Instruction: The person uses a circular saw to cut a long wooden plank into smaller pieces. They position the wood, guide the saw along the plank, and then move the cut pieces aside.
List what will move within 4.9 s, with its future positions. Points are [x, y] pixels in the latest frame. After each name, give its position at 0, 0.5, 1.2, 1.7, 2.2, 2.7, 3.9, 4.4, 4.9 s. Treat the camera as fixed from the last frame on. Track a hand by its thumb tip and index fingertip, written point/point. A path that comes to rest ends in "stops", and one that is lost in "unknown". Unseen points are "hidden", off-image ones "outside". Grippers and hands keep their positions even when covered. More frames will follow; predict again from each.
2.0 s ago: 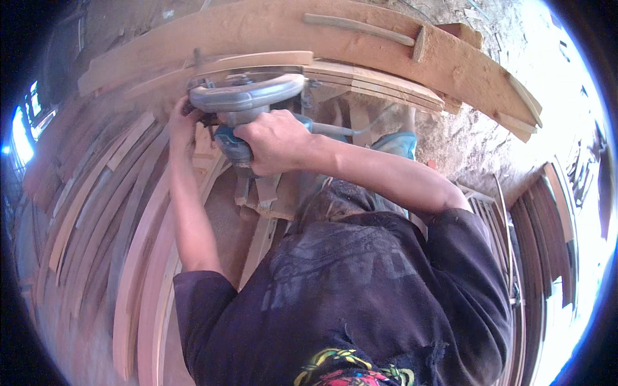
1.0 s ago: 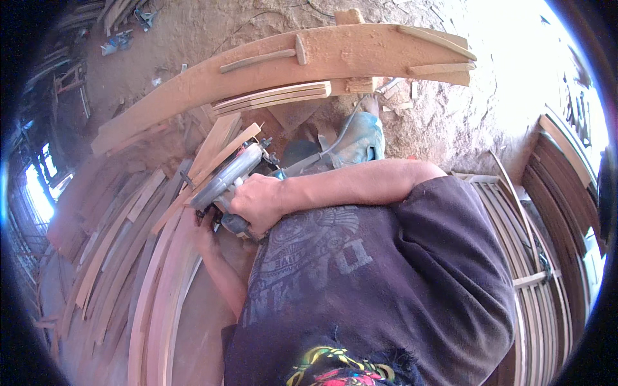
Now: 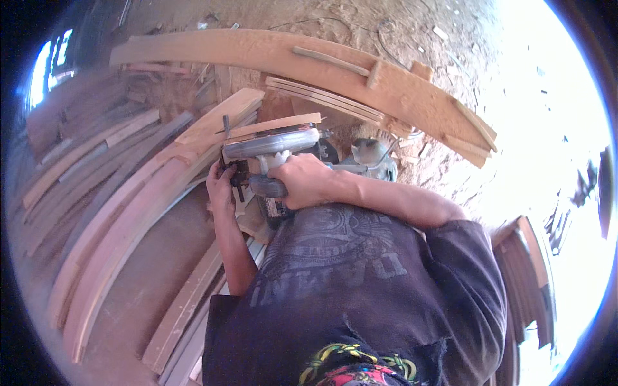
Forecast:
blue and silver circular saw with wooden guide: [270, 159] [266, 159] [249, 151] [261, 148] [293, 157] [322, 164] [407, 164] [394, 155] [412, 164]
left hand: [235, 165]/[231, 156] [236, 161]/[231, 151] [228, 150]/[226, 140] [233, 145]/[232, 133] [250, 143]/[248, 128] [272, 148]/[266, 130] [398, 147]/[398, 127] [452, 177]/[450, 158] [420, 137]/[412, 107]
right hand: [284, 198]/[279, 181] [273, 193]/[265, 174] [246, 184]/[239, 167] [253, 188]/[249, 172] [294, 209]/[287, 187] [333, 221]/[328, 203] [392, 200]/[398, 186] [401, 205]/[393, 176] [403, 202]/[400, 186]

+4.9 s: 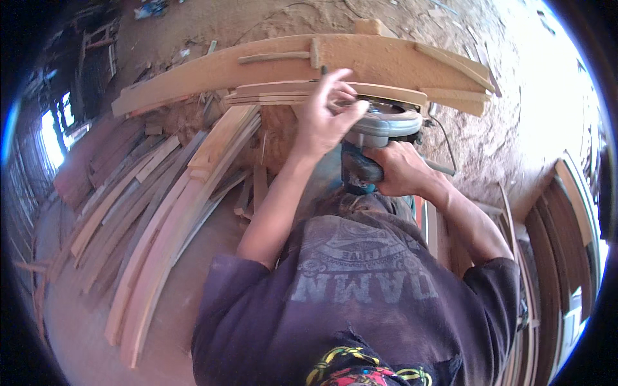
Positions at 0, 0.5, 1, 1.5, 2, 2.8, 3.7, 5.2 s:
blue and silver circular saw with wooden guide: [377, 135] [361, 132] [357, 131] [353, 131] [350, 130] [347, 131] [342, 131] [336, 130]
left hand: [364, 106]/[348, 75] [311, 95]/[317, 103] [307, 96]/[316, 105] [305, 96]/[314, 107] [303, 94]/[314, 106] [297, 95]/[310, 105] [292, 103]/[297, 110] [288, 108]/[295, 109]
right hand: [376, 179]/[369, 161] [375, 182]/[368, 167] [371, 179]/[364, 166] [369, 178]/[361, 165] [367, 179]/[358, 164] [361, 177]/[352, 161] [355, 174]/[348, 162] [350, 173]/[341, 158]

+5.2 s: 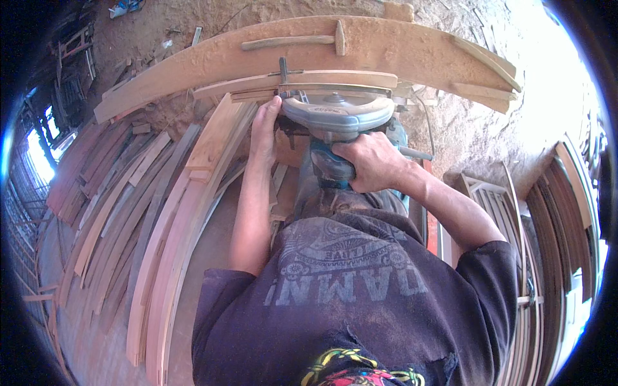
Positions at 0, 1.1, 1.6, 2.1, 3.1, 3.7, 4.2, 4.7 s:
blue and silver circular saw with wooden guide: [335, 124] [332, 124] [332, 123] [332, 123] [331, 126] [330, 124] [330, 122] [298, 112]
left hand: [275, 99]/[284, 98] [286, 117]/[279, 101] [285, 117]/[279, 101] [284, 118]/[278, 101] [283, 120]/[279, 105] [282, 118]/[279, 103] [282, 118]/[278, 102] [254, 115]/[249, 100]
right hand: [355, 174]/[344, 158] [351, 173]/[343, 156] [352, 172]/[342, 155] [348, 169]/[340, 154] [350, 172]/[339, 157] [348, 168]/[341, 154] [349, 167]/[338, 152] [314, 151]/[304, 140]

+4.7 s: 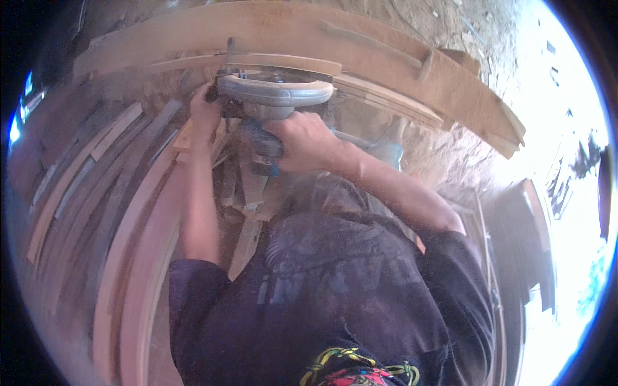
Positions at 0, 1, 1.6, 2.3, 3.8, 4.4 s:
blue and silver circular saw with wooden guide: [272, 104] [261, 154] [382, 174] [477, 253] [503, 234] [530, 231]
left hand: [221, 100]/[219, 82] [222, 156]/[213, 139] [331, 122]/[326, 78] [363, 93]/[364, 67] [330, 86]/[329, 72] [397, 80]/[399, 51]
right hand: [282, 155]/[272, 140] [275, 207]/[261, 188] [367, 238]/[372, 221] [475, 259]/[473, 257] [505, 239]/[502, 240] [537, 233]/[533, 235]

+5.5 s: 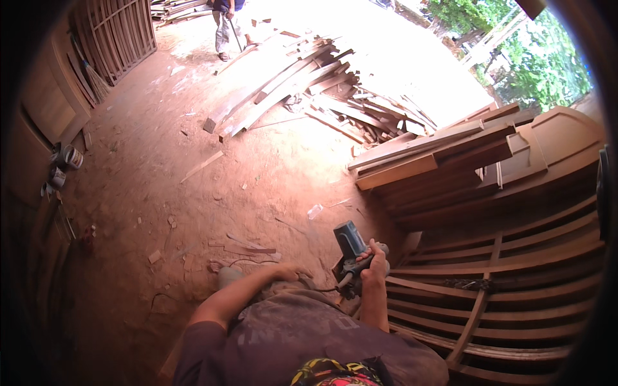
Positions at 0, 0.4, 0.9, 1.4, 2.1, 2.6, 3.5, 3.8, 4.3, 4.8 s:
blue and silver circular saw with wooden guide: [357, 255] [291, 218] [176, 174] [127, 161] [94, 203] [72, 275] hidden hidden outside outside
black power cord: [319, 289] [272, 264] [186, 218] [122, 216] [141, 290] [126, 326] [77, 367] hidden hidden hidden
left hand: [297, 282]/[308, 278] [247, 261]/[256, 254] [199, 228]/[195, 213] [141, 235]/[141, 239] [157, 323]/[164, 328] [157, 332]/[163, 332] [146, 352]/[150, 353] [148, 361]/[151, 359] outside outside
right hand: [373, 238]/[373, 249] [305, 191]/[308, 202] [171, 142]/[173, 150] [116, 149]/[119, 155] [84, 195]/[87, 194] [64, 272]/[66, 270] unknown

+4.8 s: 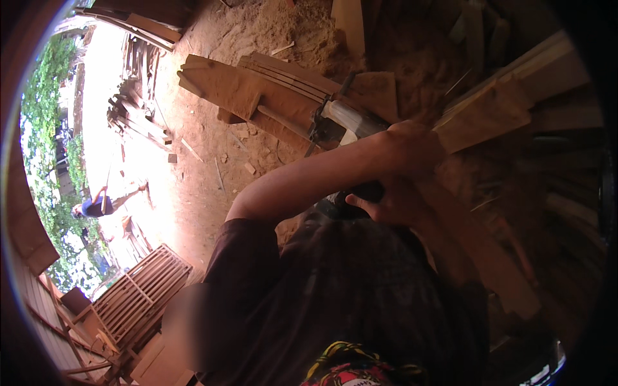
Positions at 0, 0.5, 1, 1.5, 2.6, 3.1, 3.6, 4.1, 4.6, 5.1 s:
blue and silver circular saw with wooden guide: [359, 135] [370, 153] [359, 147] [353, 144] [353, 148] [348, 146] [341, 143] [333, 137] [328, 132] [314, 124]
left hand: [422, 172]/[425, 163] [359, 119]/[359, 84] [318, 99]/[317, 81] [403, 162]/[407, 152] [313, 92]/[314, 101] [306, 90]/[309, 98] [298, 90]/[300, 98] [300, 91]/[289, 96] [293, 82]/[284, 92] [276, 81]/[274, 90]
right hand: [349, 202]/[354, 166] [342, 209]/[343, 179] [345, 208]/[340, 178] [348, 204]/[346, 178] [344, 202]/[341, 183] [335, 198]/[336, 178] [334, 196]/[332, 177] [322, 187]/[324, 166] [314, 182]/[314, 159] [302, 176]/[298, 148]

